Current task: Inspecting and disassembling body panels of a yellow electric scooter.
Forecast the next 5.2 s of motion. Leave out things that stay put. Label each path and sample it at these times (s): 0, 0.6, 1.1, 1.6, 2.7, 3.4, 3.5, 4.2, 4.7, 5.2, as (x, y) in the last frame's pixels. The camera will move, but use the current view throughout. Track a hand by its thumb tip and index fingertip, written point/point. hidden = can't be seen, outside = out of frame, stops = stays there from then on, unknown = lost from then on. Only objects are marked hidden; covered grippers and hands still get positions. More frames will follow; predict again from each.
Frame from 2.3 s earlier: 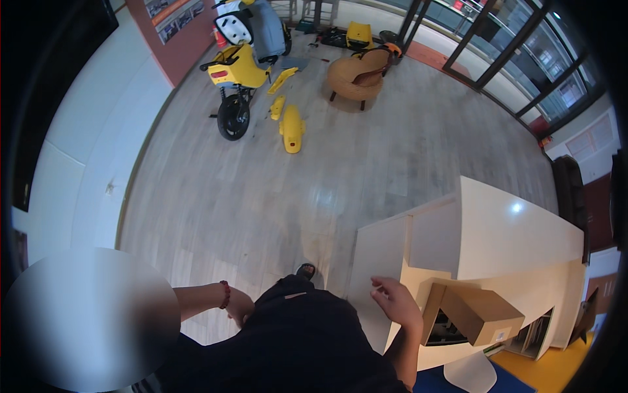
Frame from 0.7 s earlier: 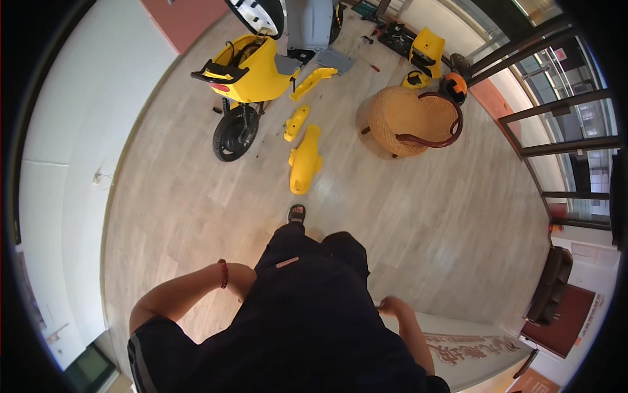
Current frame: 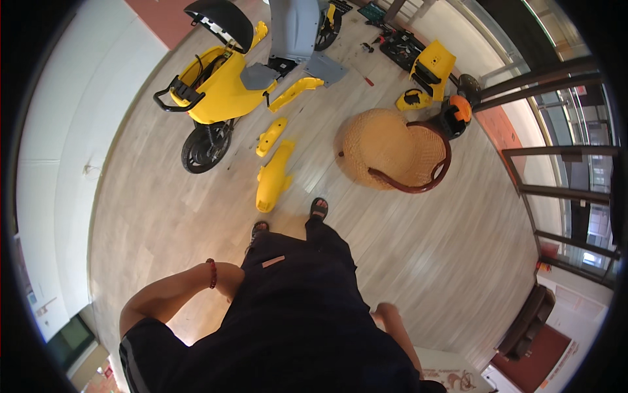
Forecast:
left hand: (233, 300)/(237, 291) (264, 267)/(264, 260) (258, 192)/(264, 188) (292, 110)/(291, 114) outside outside outside outside stops
right hand: (370, 312)/(378, 312) (391, 206)/(389, 207) (397, 175)/(395, 179) (391, 125)/(390, 129) (379, 62)/(381, 68) (361, 30)/(358, 34) (345, 19)/(343, 23) outside outside outside

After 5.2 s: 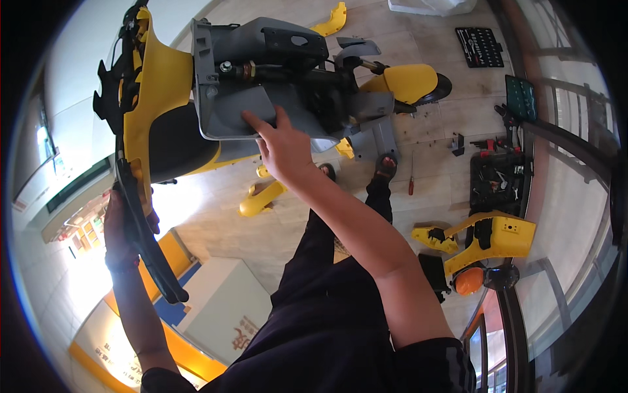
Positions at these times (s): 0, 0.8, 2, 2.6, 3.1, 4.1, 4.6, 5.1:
yellow scooter handlebar with black grips: (137, 103) (135, 118) stops
left hand: (110, 190)/(141, 185) (115, 185)/(142, 185) (190, 218)/(205, 213) (247, 234)/(249, 238) (162, 351)/(169, 353) outside outside outside/(200, 387)
right hand: (264, 139)/(249, 113) (275, 137)/(265, 109) (423, 238)/(421, 240) (412, 248)/(409, 250) (413, 254)/(416, 254) (421, 236)/(421, 236) (420, 245)/(421, 245) (417, 247)/(418, 247)

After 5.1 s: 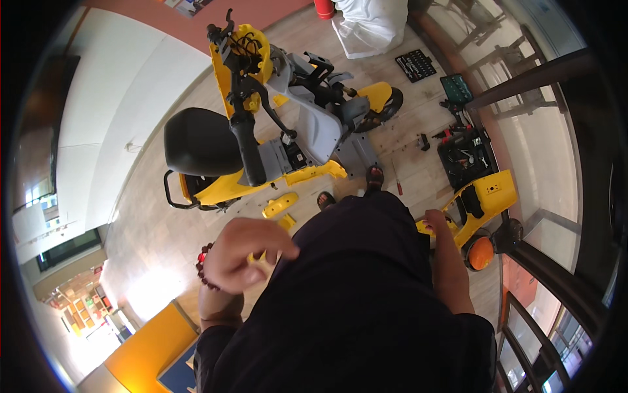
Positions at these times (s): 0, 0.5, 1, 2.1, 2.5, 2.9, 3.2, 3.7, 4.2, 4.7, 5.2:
left hand: (267, 268)/(291, 255) (282, 234)/(278, 235) (294, 251)/(296, 251) (274, 249)/(278, 249) (281, 256)/(285, 256) (298, 270)/(301, 269) (313, 274)/(316, 273) (324, 286)/(326, 285) (327, 286)/(330, 285) stops
right hand: (422, 218)/(423, 219) (425, 215)/(424, 216) (428, 211)/(427, 213) (420, 237)/(419, 238) (414, 223)/(413, 223) (428, 209)/(425, 207) (434, 209)/(432, 209) (422, 193)/(419, 192) (426, 196)/(426, 199) stops

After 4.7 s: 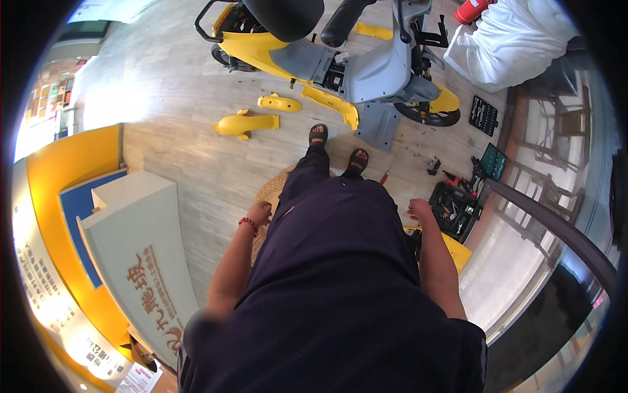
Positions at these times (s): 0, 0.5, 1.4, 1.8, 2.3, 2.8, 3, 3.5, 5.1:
left hand: (269, 206)/(271, 205) (269, 201)/(271, 202) (271, 200)/(271, 201) (272, 201)/(273, 200) (273, 201)/(274, 202) (265, 195)/(268, 196) (260, 201)/(265, 204) (243, 196)/(247, 195) (205, 230)/(211, 229)
right hand: (410, 202)/(408, 205) (410, 203)/(407, 206) (406, 207)/(404, 209) (406, 208)/(404, 211) (409, 208)/(406, 211) (408, 200)/(405, 203) (404, 189)/(403, 193) (376, 164)/(375, 166) (230, 114)/(235, 114)

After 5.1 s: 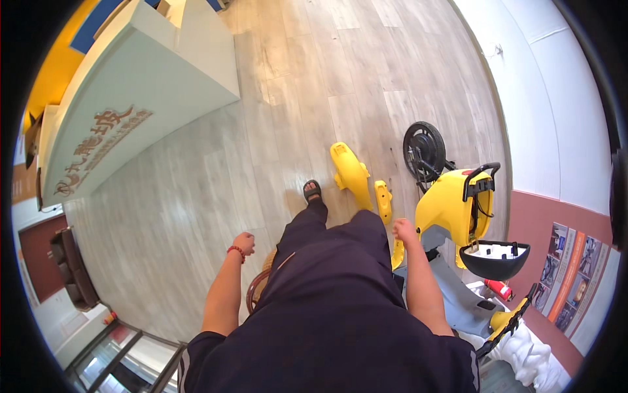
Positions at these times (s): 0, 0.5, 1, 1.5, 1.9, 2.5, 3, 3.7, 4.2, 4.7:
left hand: (253, 237)/(255, 238) (239, 200)/(240, 203) (225, 101)/(227, 105) (247, 49)/(247, 53) (277, 10)/(277, 15) (327, 4)/(325, 8) (402, 12)/(399, 15) (447, 16)/(443, 17) (464, 34)/(459, 35) (481, 47)/(479, 44)
right hand: (395, 226)/(393, 225) (379, 220)/(379, 222) (362, 113)/(361, 118) (343, 166)/(339, 168) (293, 119)/(291, 124) (301, 120)/(296, 119) (411, 115)/(404, 111) (401, 67)/(397, 68) (396, 71)/(396, 68) (449, 112)/(447, 114)

